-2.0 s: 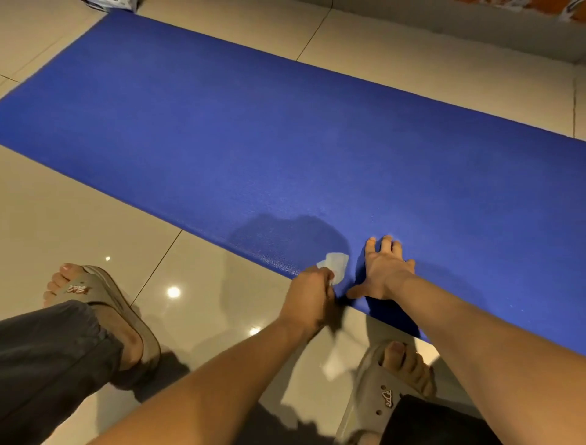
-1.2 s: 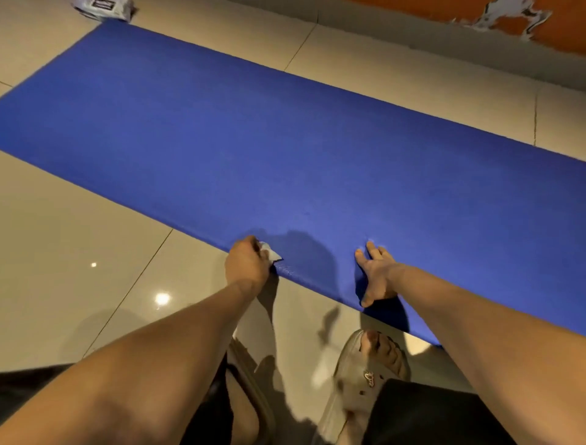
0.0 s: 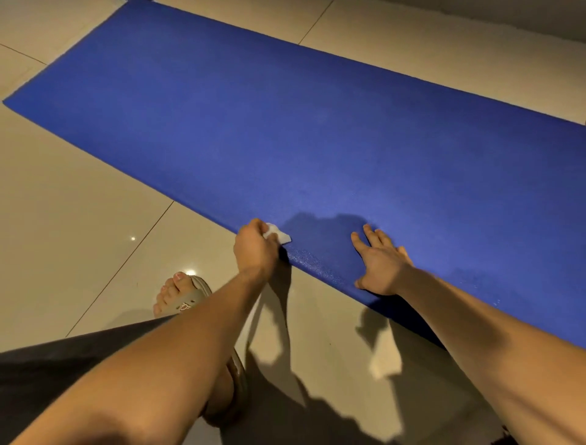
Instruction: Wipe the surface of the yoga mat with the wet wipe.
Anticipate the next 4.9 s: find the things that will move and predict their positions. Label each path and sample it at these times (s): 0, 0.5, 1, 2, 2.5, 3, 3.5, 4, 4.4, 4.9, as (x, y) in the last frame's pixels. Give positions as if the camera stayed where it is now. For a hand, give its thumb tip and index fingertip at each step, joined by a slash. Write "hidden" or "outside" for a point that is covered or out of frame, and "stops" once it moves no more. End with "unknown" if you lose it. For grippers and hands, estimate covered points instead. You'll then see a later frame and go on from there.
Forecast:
white wet wipe: (276, 235) (284, 229) (348, 262) (287, 206) (336, 228) (335, 221) (296, 186) (297, 169) (359, 202) (334, 171)
left hand: (268, 235)/(266, 235) (276, 231)/(279, 236) (337, 288)/(341, 279) (309, 239)/(288, 207) (338, 271)/(336, 228) (354, 264)/(340, 224) (329, 223)/(303, 188) (324, 204)/(301, 173) (370, 250)/(365, 206) (366, 214)/(340, 179)
right hand: (356, 279)/(355, 229) (361, 273)/(376, 216) (358, 279)/(375, 216) (358, 281)/(375, 216) (356, 280)/(375, 216) (356, 279)/(376, 215) (392, 256)/(425, 197) (391, 260)/(424, 200) stops

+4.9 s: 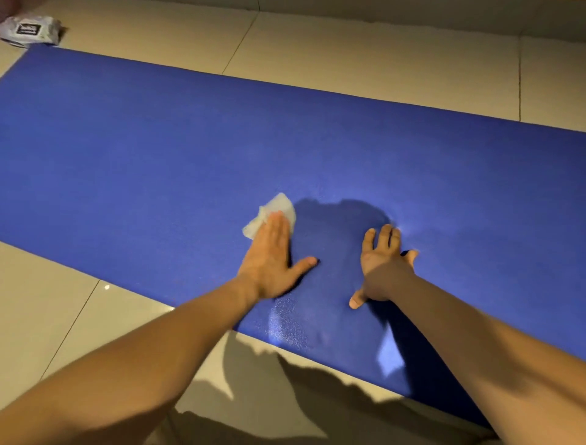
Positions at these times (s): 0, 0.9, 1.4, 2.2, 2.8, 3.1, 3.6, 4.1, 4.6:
white wet wipe: (273, 216) (274, 193) (308, 189) (307, 188) (299, 188) (380, 208) (328, 197) (303, 208) (336, 228)
left hand: (314, 260)/(283, 221) (303, 231)/(282, 196) (333, 230)/(315, 196) (326, 231)/(312, 192) (346, 222)/(309, 187) (402, 257)/(385, 212) (375, 236)/(339, 200) (343, 246)/(309, 207) (365, 281)/(343, 229)
right hand: (350, 306)/(375, 228) (349, 306)/(373, 227) (349, 306)/(373, 227) (349, 298)/(371, 226) (410, 273)/(437, 204) stops

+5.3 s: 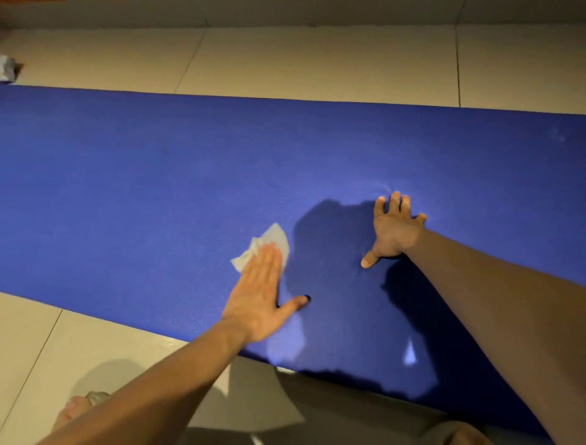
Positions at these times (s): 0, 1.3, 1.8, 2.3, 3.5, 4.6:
white wet wipe: (264, 248) (306, 291) (268, 308) (229, 308) (266, 332) (332, 362)
left hand: (303, 297)/(275, 248) (333, 358)/(317, 293) (328, 363)/(283, 303) (291, 339)/(241, 299) (317, 363)/(274, 322) (403, 380)/(337, 352)
right hand: (361, 268)/(384, 197) (373, 317)/(380, 263) (354, 356)/(372, 272) (360, 358)/(370, 274) (376, 361)/(370, 272) (394, 356)/(372, 277)

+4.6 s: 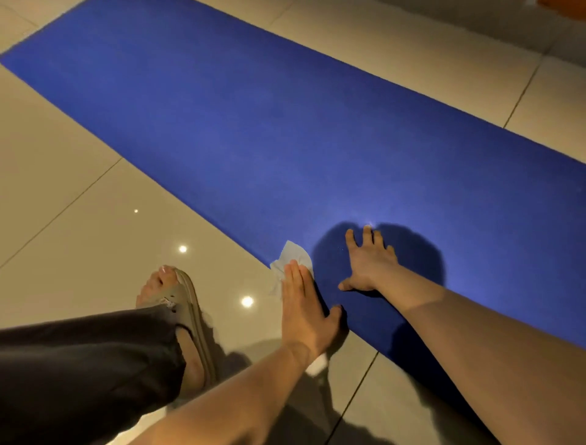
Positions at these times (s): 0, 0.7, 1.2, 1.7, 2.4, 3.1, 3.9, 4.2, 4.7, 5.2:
white wet wipe: (292, 265) (325, 285) (316, 274) (290, 249) (334, 266) (312, 255) (312, 246) (352, 260) (313, 226) (302, 210)
left hand: (337, 298)/(299, 262) (379, 317)/(331, 285) (371, 317)/(326, 278) (343, 274)/(299, 246) (357, 294)/(348, 265) (300, 253)/(303, 250) (310, 248)/(303, 249) (345, 262)/(341, 264) (305, 228)/(312, 237) (299, 211)/(295, 218)
right hand: (340, 286)/(352, 226) (370, 300)/(390, 232) (367, 301)/(387, 233) (367, 300)/(387, 232) (365, 300)/(388, 232) (365, 300)/(387, 231) (366, 300)/(387, 231) (366, 301)/(387, 230) (398, 288)/(415, 219) (396, 288)/(414, 218)

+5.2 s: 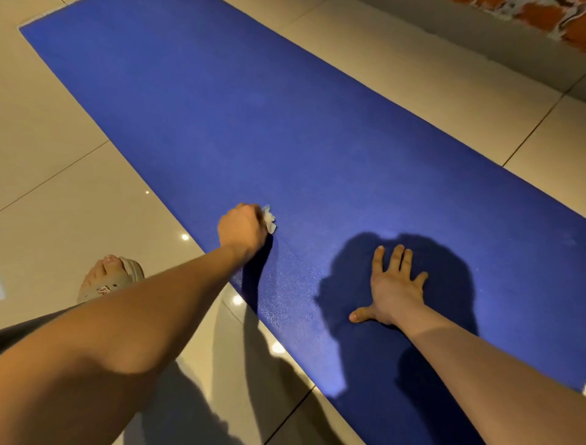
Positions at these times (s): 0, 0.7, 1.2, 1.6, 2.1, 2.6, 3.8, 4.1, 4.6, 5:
white wet wipe: (267, 219) (275, 214) (330, 260) (307, 223) (289, 197) (331, 235) (366, 252) (303, 186) (323, 190) (375, 230)
left hand: (264, 220)/(259, 226) (266, 219)/(267, 226) (322, 263)/(327, 256) (300, 239)/(302, 239) (277, 206)/(285, 196) (320, 238)/(322, 230) (357, 290)/(367, 243) (326, 215)/(297, 179) (338, 225)/(329, 175) (384, 278)/(374, 222)
right hand: (348, 318)/(384, 247) (346, 318)/(383, 245) (347, 318)/(383, 244) (347, 319)/(382, 244) (347, 319)/(383, 244) (347, 319)/(382, 243) (347, 317)/(381, 245) (363, 296)/(403, 232) (377, 295)/(427, 237) (376, 294)/(426, 237)

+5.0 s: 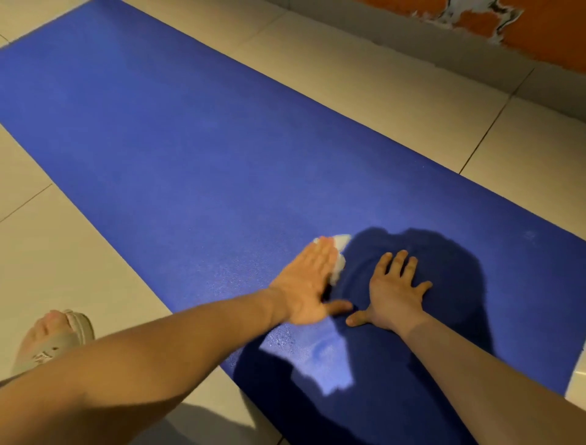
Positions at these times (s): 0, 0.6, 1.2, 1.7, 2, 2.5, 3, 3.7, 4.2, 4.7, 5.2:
white wet wipe: (335, 254) (333, 229) (310, 223) (276, 214) (322, 244) (308, 285) (308, 284) (342, 241) (381, 271) (407, 283) (362, 267)
left hand: (348, 305)/(334, 245) (353, 271)/(338, 222) (334, 264)/(308, 217) (306, 241)/(270, 205) (341, 283)/(318, 237) (332, 337)/(307, 274) (335, 330)/(305, 271) (381, 267)/(334, 231) (404, 313)/(371, 260) (440, 329)/(397, 274) (414, 304)/(353, 261)
right hand: (344, 321)/(390, 254) (344, 322)/(390, 253) (343, 320)/(390, 251) (342, 322)/(391, 251) (344, 321)/(391, 250) (360, 398)/(369, 314) (362, 373)/(368, 314) (402, 324)/(415, 248) (426, 317)/(430, 239) stops

